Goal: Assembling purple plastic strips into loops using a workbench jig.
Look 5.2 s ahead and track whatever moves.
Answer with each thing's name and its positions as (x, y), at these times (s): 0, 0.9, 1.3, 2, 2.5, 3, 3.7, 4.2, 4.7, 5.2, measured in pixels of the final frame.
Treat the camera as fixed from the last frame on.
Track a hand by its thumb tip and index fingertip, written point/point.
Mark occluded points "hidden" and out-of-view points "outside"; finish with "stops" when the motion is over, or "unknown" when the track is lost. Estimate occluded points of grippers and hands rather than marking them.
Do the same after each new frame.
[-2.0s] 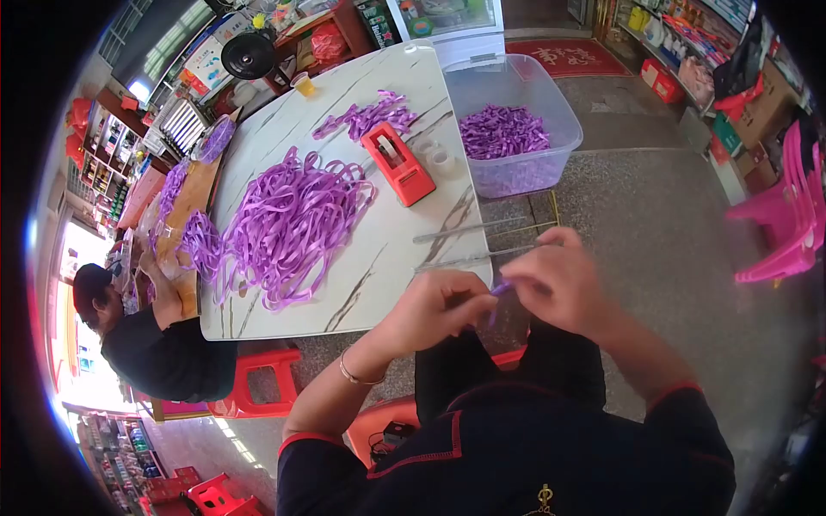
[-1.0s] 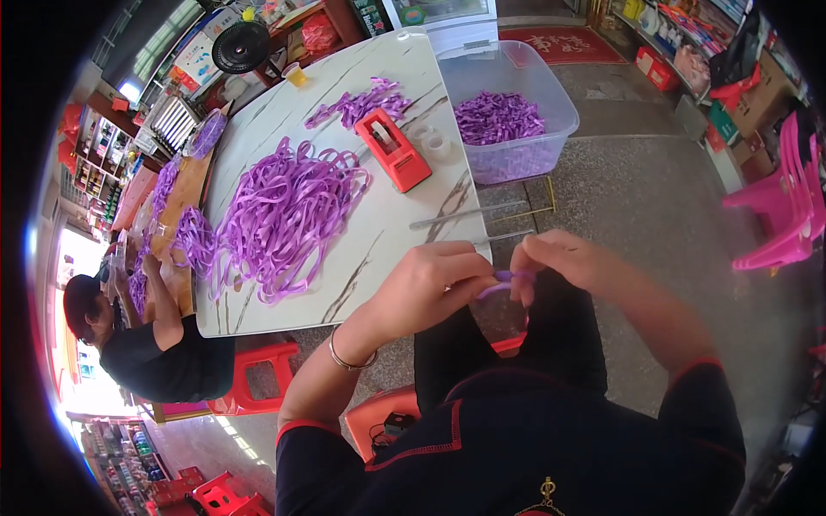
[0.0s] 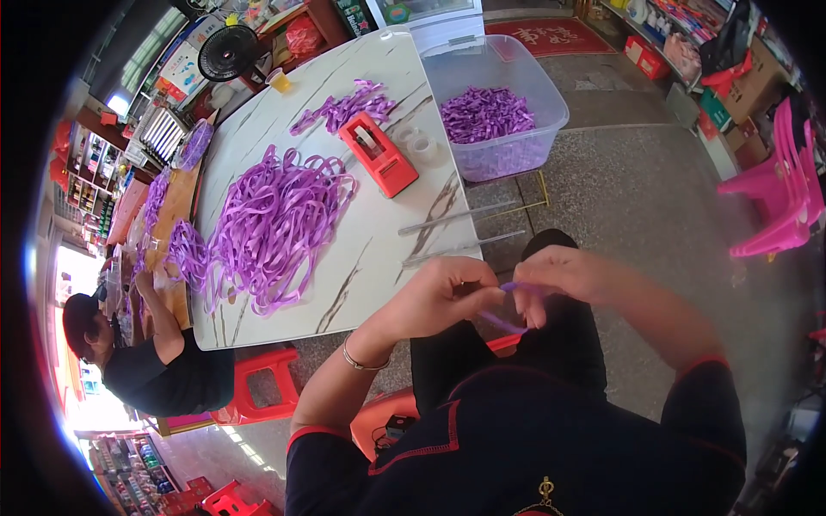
purple ribbon loop: (508, 294) (519, 290) (523, 218) (502, 235) (504, 261) (519, 301) (522, 302) (526, 251) (476, 169) (495, 242)
left hand: (498, 293)/(491, 300) (512, 290)/(513, 302) (465, 206)/(464, 199) (489, 209)/(484, 206) (492, 206)/(484, 204) (488, 203)/(479, 202) (490, 200)/(479, 199) (488, 207)/(482, 206) (474, 198)/(470, 199) (487, 216)/(481, 213)
right hand: (520, 261)/(520, 304) (538, 281)/(540, 290) (527, 213)/(522, 215) (499, 229)/(494, 230) (513, 315)/(509, 310) (537, 405)/(535, 398) (542, 407)/(533, 401) (567, 295)/(567, 280) (452, 94)/(440, 108) (490, 244)/(490, 253)

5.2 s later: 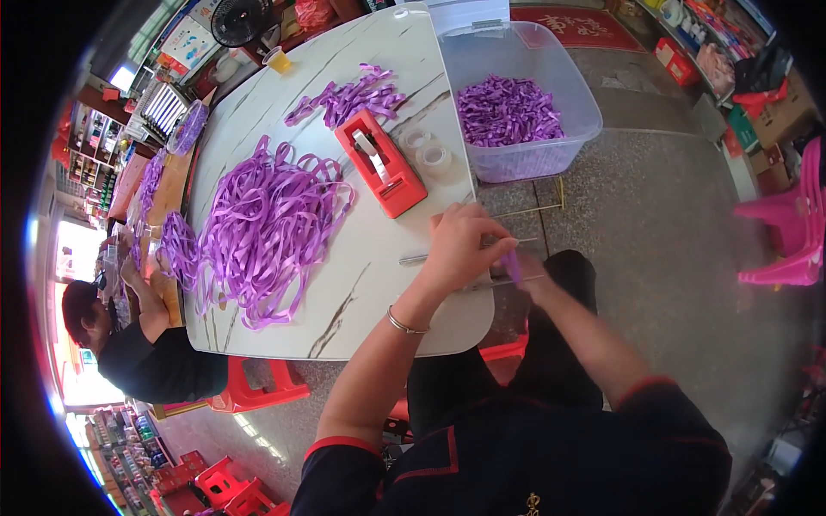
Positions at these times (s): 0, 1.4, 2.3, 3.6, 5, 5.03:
purple ribbon loop: (512, 264) (517, 257) (517, 257) (522, 269) (520, 286) (521, 284)
left hand: (508, 245)/(502, 240) (513, 238)/(505, 233) (512, 235)/(508, 227) (509, 313)/(530, 286) stops
right hand: (504, 260)/(503, 269) (523, 256)/(514, 259) (522, 277)/(514, 279) (404, 148)/(411, 150) (429, 188)/(443, 184) (436, 187)/(449, 183)

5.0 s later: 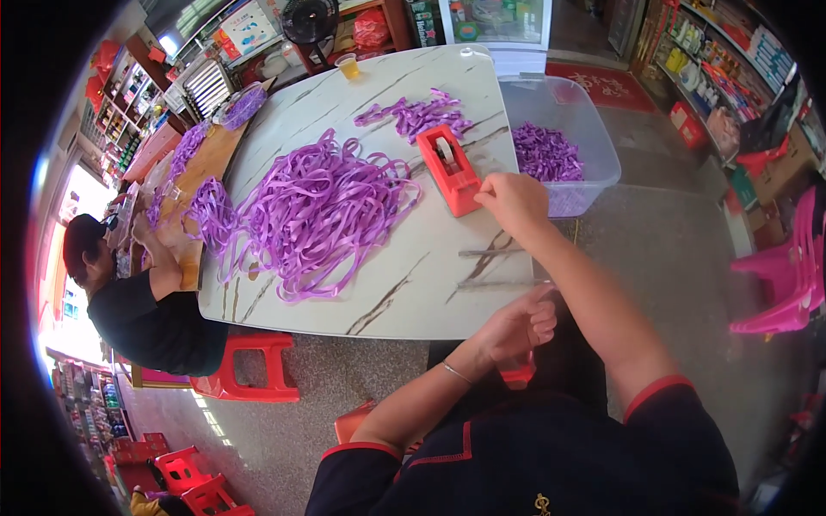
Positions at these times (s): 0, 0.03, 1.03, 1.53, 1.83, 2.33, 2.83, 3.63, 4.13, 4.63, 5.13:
purple ribbon loop: (551, 285) (552, 284) (552, 276) (551, 268) (547, 270) (548, 269) (550, 269) (549, 268) (550, 269) (549, 259) (547, 270)
right hand: (483, 201)/(493, 201) (488, 202)/(497, 201) (554, 266)/(560, 259) (556, 254)/(574, 248) (546, 259)/(538, 263) (539, 266)/(532, 271) (565, 253)/(556, 265) (542, 266)/(531, 272) (539, 261)/(532, 273) (544, 264)/(563, 267) (545, 266)/(545, 271)

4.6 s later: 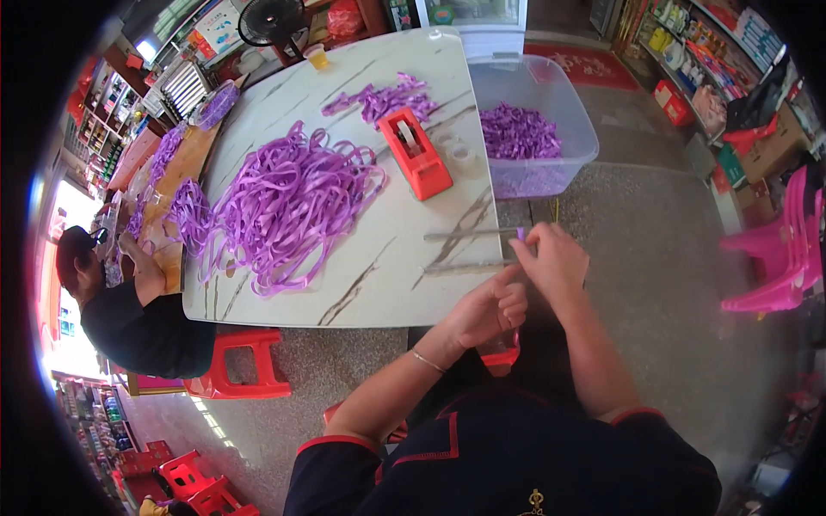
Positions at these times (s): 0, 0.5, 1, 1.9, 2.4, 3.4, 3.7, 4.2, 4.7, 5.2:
purple ribbon loop: (521, 239) (521, 250) (524, 249) (471, 284) hidden hidden hidden hidden hidden hidden
purple ribbon loop: hidden hidden hidden hidden hidden (368, 137) (436, 253) (484, 240) (615, 269) (566, 302)
left hand: (510, 284)/(529, 264) (510, 286)/(529, 265) (512, 283)/(531, 265) (451, 273)/(453, 266) (371, 161)/(361, 152) (395, 82)/(398, 90) (425, 236)/(434, 178) (362, 249)/(359, 242) (374, 241)/(374, 212) (560, 302)/(566, 302)
right hand: (516, 244)/(537, 246) (521, 246)/(521, 251) (530, 231)/(510, 237) (475, 283)/(456, 262) (459, 287)/(448, 271) (484, 218)/(491, 177) (485, 225)/(479, 222) (590, 216)/(579, 222) (615, 238)/(612, 231) (577, 273)/(579, 250)

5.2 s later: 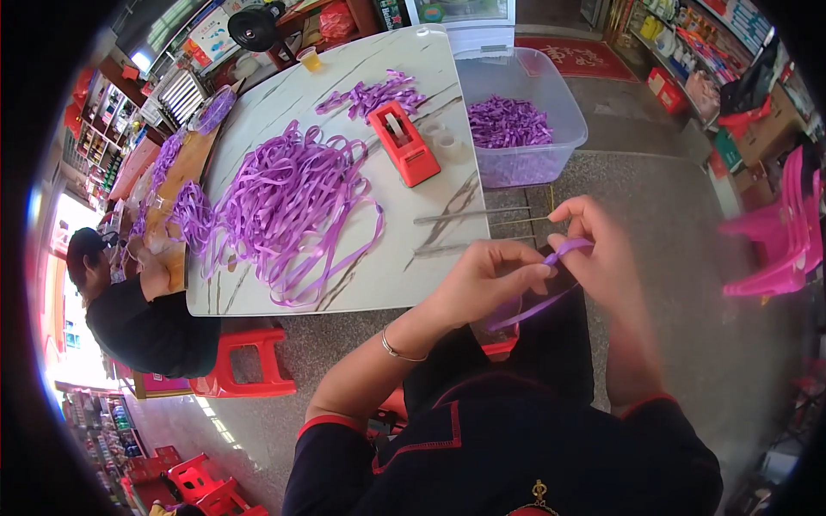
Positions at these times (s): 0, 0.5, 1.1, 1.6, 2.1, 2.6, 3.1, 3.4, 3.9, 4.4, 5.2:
purple ribbon loop: (549, 273) (539, 242) (527, 255) (545, 265) (519, 299) (499, 309) (512, 288) (504, 310) (513, 279) (521, 273) (511, 241)
left hand: (541, 273)/(549, 274) (538, 249)/(535, 258) (471, 205)/(476, 230) (464, 287)/(455, 300) (490, 295)/(484, 289) (489, 308)/(481, 304) (486, 301)/(478, 294) (477, 309)/(474, 302) (502, 273)/(493, 289) (505, 249)/(505, 254) (501, 207)/(497, 202)
right hand: (559, 246)/(559, 222) (528, 278)/(521, 258) (552, 321)/(551, 312) (617, 251)/(616, 235) (576, 288)/(575, 271) (512, 310)/(506, 305) (520, 289)/(510, 278) (513, 290)/(511, 310) (522, 263)/(520, 293) (552, 264)/(552, 273) (511, 234)/(505, 236)

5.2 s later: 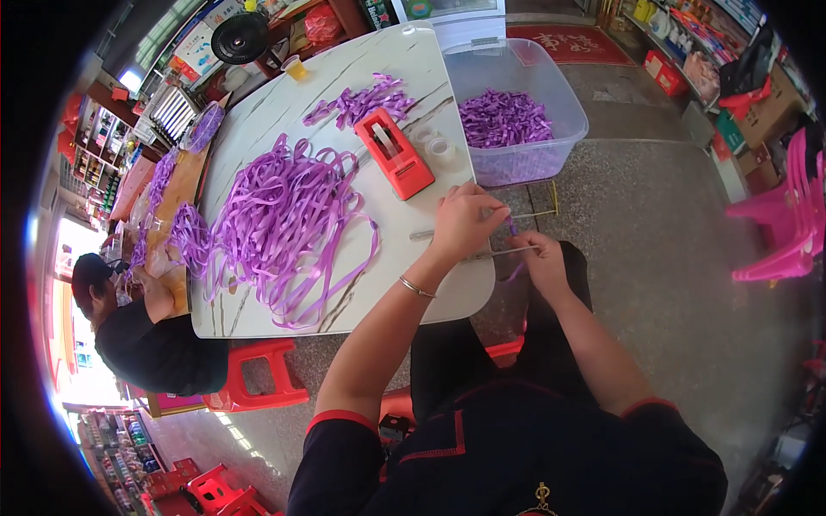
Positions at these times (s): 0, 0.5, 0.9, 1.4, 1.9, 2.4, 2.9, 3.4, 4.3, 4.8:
purple ribbon loop: (515, 248) (513, 256) (526, 305) (525, 317) (527, 316) (531, 325) (515, 162) (504, 215) (512, 219) (509, 235)
right hand: (514, 241)/(508, 242) (523, 299)/(516, 299) (540, 398)/(534, 395) (534, 415)/(534, 407) (535, 414)/(530, 407) (547, 432)/(539, 423) (524, 73)/(494, 89) (491, 162)/(493, 176) (519, 184)/(502, 189) (503, 194)/(499, 209)

